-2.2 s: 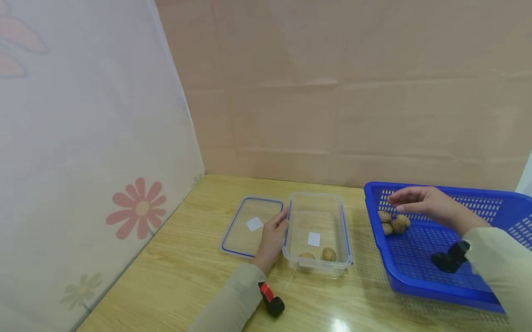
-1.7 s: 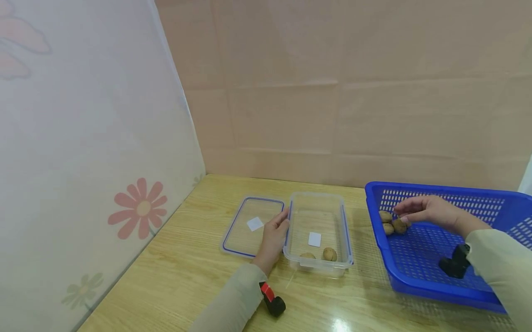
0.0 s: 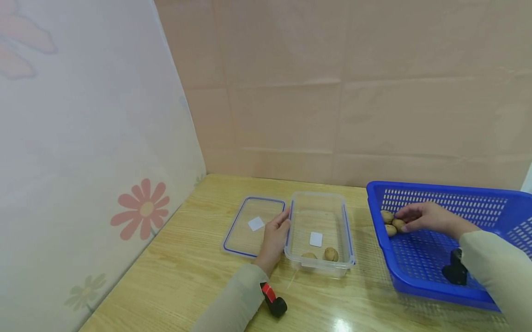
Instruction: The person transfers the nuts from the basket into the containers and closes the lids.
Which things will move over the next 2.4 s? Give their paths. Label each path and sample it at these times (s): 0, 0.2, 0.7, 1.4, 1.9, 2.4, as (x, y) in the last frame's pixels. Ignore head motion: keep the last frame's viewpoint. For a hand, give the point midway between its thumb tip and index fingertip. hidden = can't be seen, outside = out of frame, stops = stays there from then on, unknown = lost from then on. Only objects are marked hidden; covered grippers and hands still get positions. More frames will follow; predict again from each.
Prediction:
brown walnut: hidden (399, 226) (398, 225) (399, 221) (401, 209) (400, 198)

